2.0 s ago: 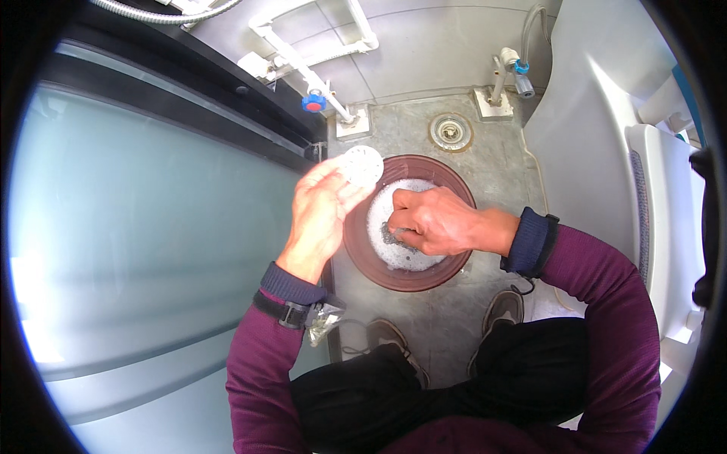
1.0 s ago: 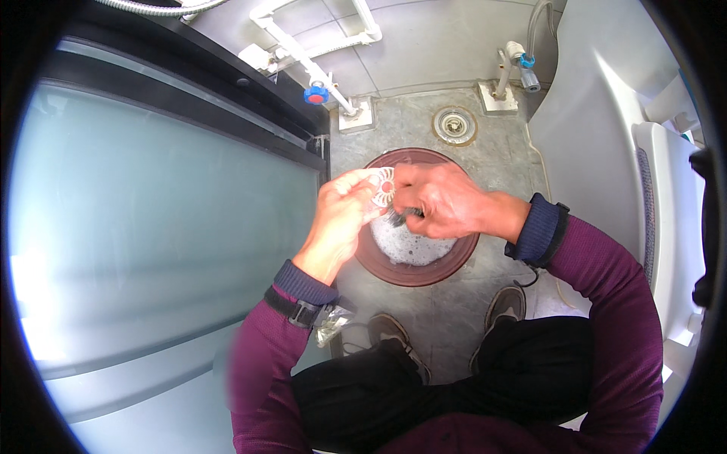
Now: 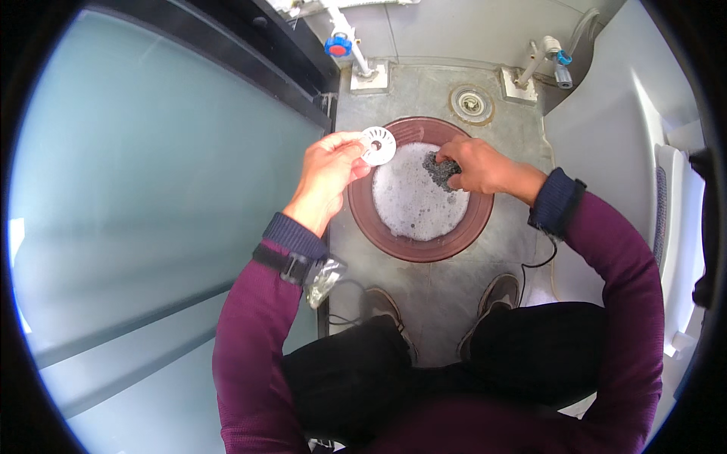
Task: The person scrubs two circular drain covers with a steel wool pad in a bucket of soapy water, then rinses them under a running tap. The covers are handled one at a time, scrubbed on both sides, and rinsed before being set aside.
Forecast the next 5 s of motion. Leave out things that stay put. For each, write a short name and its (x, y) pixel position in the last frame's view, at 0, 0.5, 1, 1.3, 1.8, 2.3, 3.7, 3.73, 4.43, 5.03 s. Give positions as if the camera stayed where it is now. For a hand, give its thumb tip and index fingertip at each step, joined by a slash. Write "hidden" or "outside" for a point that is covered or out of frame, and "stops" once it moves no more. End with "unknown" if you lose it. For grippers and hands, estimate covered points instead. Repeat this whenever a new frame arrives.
white round plastic drain strainer: (377, 145) (368, 175) (366, 179) (372, 182) (370, 167) (364, 174) (377, 170) (371, 168) (371, 165) (387, 164)
steel wool pad: (441, 171) (414, 207) (393, 193) (383, 161) (394, 155) (373, 184) (381, 155) (377, 160) (383, 151) (397, 140)
left hand: (363, 143)/(366, 138) (364, 171)/(364, 169) (359, 178)/(367, 171) (363, 175)/(371, 169) (361, 169)/(372, 156) (356, 152)/(368, 157) (348, 145)/(370, 154) (346, 139)/(372, 153) (357, 139)/(369, 153) (376, 161)/(379, 156)
right hand: (451, 178)/(442, 162) (421, 202)/(415, 189) (399, 193)/(395, 183) (387, 171)/(389, 155) (391, 167)/(401, 152) (381, 195)/(365, 182) (386, 169)/(385, 151) (380, 172)/(378, 151) (376, 152)/(396, 152) (392, 135)/(409, 140)

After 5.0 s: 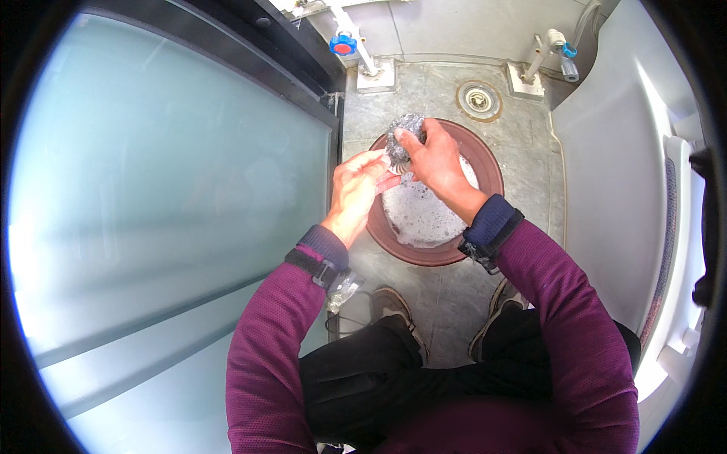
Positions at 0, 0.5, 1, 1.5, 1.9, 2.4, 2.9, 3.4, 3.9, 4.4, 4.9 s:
white round plastic drain strainer: (395, 162) (380, 155) (377, 157) (372, 151) (373, 153) (376, 166) (382, 160) (374, 170) (372, 172) (372, 163) (382, 184)
steel wool pad: (406, 137) (384, 170) (409, 135) (400, 183) (416, 237) (386, 151) (409, 140) (383, 170) (389, 200) (412, 221) (387, 164)
left hand: (384, 159)/(388, 154) (360, 139)/(374, 148) (363, 154)/(368, 146) (359, 153)/(361, 141) (361, 162)/(362, 146) (368, 162)/(371, 155) (368, 161)/(372, 155) (367, 159)/(374, 159) (365, 154)/(370, 161) (360, 162)/(363, 155) (378, 179)/(380, 170)
right hand: (400, 132)/(417, 137) (386, 179)/(381, 157) (414, 145)/(414, 126) (409, 190)/(407, 174) (420, 232)/(418, 228) (392, 156)/(389, 138) (410, 151)/(411, 135) (390, 174)/(382, 159) (400, 201)/(381, 193) (415, 220)/(416, 218) (390, 178)/(385, 156)

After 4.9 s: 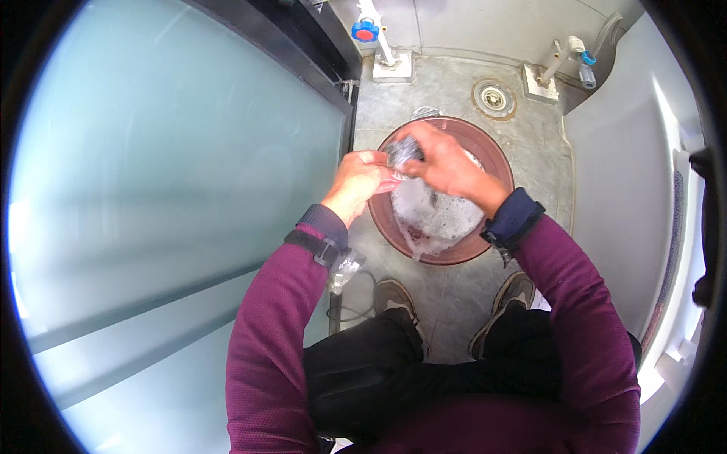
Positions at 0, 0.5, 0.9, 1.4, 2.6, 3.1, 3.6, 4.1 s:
white round plastic drain strainer: (396, 174) (394, 171) (394, 195) (410, 177) (388, 186) (386, 183) (383, 187) (399, 188)
steel wool pad: (403, 153) (409, 178) (422, 219) (429, 152) (397, 178) (412, 165) (411, 182) (407, 178)
left hand: (393, 168)/(394, 159) (390, 174)/(391, 165) (382, 198)/(391, 181) (398, 180)/(401, 167) (387, 176)/(393, 170) (384, 162)/(401, 174) (376, 161)/(393, 178) (394, 157)/(411, 168)
right hand: (406, 168)/(402, 146) (423, 185)/(416, 166) (433, 227)/(430, 219) (429, 162)/(430, 138) (396, 189)/(398, 174) (422, 166)/(418, 148) (423, 193)/(423, 175) (418, 189)/(399, 166)

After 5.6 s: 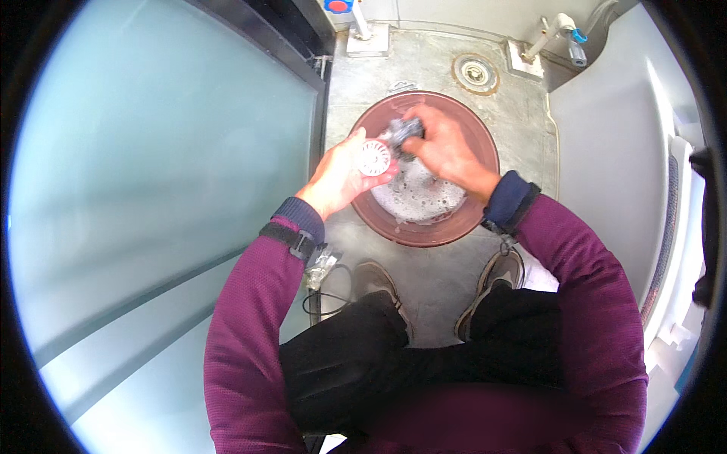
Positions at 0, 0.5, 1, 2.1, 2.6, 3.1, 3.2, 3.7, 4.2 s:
white round plastic drain strainer: (374, 158) (373, 148) (381, 140) (351, 152) (351, 156) (353, 172) (354, 169) (331, 173) (297, 407)
steel wool pad: (404, 134) (377, 172) (419, 121) (417, 201) stops
brown plastic basin: (423, 169) (423, 169) (423, 169) (420, 170) (399, 200) stops
round slotted metal drain cover: (403, 87) (403, 87) (403, 87) (403, 87) (403, 87) (404, 100) (409, 101) (495, 102) (605, 264)
left hand: (356, 125)/(386, 145) (368, 138)/(382, 134) (382, 139)/(392, 122) (351, 152)/(352, 144) (354, 151)/(349, 145) (353, 172)/(348, 170) (359, 165)/(353, 164) (333, 169)/(336, 167) (303, 397)/(322, 385)
right hand: (405, 143)/(404, 121) (393, 173)/(378, 158) (423, 128)/(423, 108) (480, 137)/(476, 118) (445, 152)/(440, 144) (412, 115)/(406, 87) (420, 113)/(420, 91) (503, 100)/(500, 116) (597, 274)/(600, 271)

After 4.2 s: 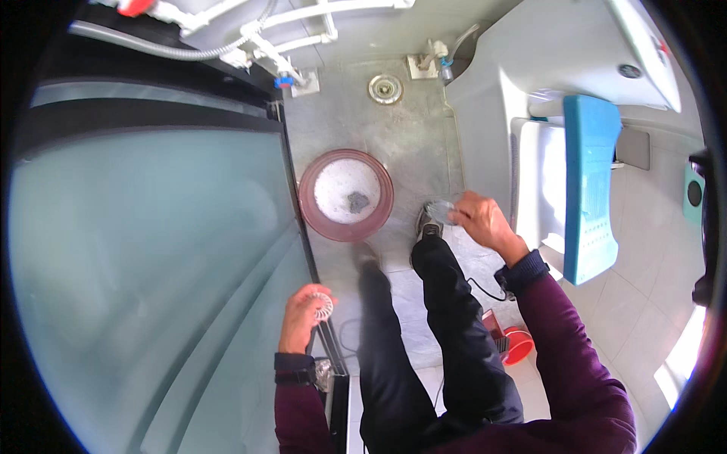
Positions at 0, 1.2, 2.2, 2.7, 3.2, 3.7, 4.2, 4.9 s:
white round plastic drain strainer: (319, 306) outside outside outside outside (157, 440) (69, 349) (44, 294)
round slotted metal drain cover: (443, 212) outside outside outside outside (137, 445) (49, 356) hidden
left hand: (321, 300)/(328, 292) outside outside outside outside (144, 433)/(141, 427) (59, 339)/(59, 331) (39, 285)/(41, 276)
right hand: (454, 216)/(458, 213) outside outside outside outside (146, 412)/(146, 395) (52, 323)/(65, 304) unknown

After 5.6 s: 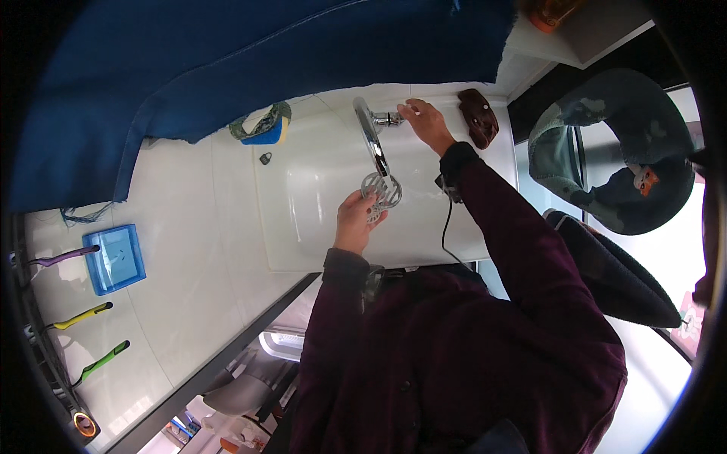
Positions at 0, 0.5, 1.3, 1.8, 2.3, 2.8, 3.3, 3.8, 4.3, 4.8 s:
white round plastic drain strainer: (374, 211) (389, 207) (406, 190) (394, 184) (377, 186) (367, 189) (394, 181) (393, 185) (393, 179) (392, 174)
round slotted metal drain cover: (382, 191) (397, 185) (428, 181) (425, 189) (389, 185) (375, 191) (405, 192) (405, 184) (412, 189) (428, 181)
left hand: (372, 195)/(375, 189) (389, 185)/(393, 188) (402, 173)/(410, 168) (385, 166)/(396, 173) (372, 176)/(382, 170) (369, 175)/(374, 183) (402, 185)/(403, 168) (383, 163)/(399, 164) (389, 172)/(398, 168) (397, 173)/(392, 162)
right hand: (403, 109)/(408, 104) (403, 173)/(400, 170) (433, 174)/(429, 173) (433, 182)/(427, 175) (396, 172)/(381, 171) (380, 182)/(380, 168) (412, 178)/(403, 169) (420, 172)/(410, 167) (426, 177)/(416, 173) (433, 176)/(428, 172)

